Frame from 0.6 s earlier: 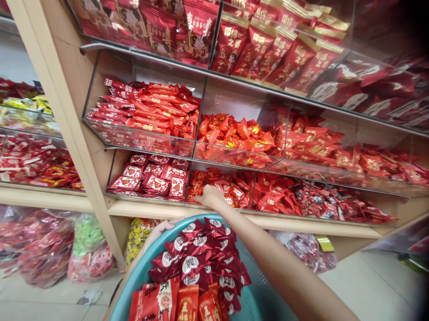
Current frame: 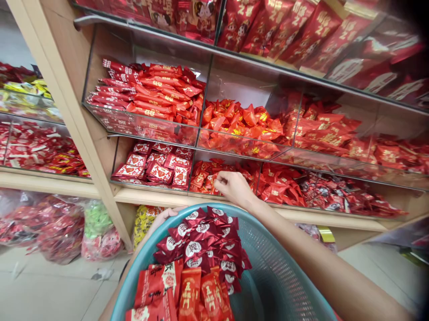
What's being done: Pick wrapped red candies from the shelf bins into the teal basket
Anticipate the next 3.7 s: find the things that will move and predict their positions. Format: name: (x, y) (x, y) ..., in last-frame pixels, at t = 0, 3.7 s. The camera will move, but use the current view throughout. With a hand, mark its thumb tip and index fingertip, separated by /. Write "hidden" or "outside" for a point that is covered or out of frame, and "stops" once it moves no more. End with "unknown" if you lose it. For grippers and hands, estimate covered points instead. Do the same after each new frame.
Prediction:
right hand: (218, 183)/(220, 189) (211, 180)/(203, 178)

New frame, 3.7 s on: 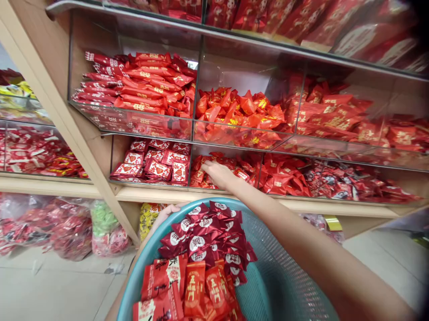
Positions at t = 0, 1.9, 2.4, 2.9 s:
red candy packet with gold lettering: hidden (243, 292) (238, 316) (234, 317)
right hand: (210, 175)/(202, 174) (244, 300)/(242, 287) outside/(238, 308) outside/(237, 308)

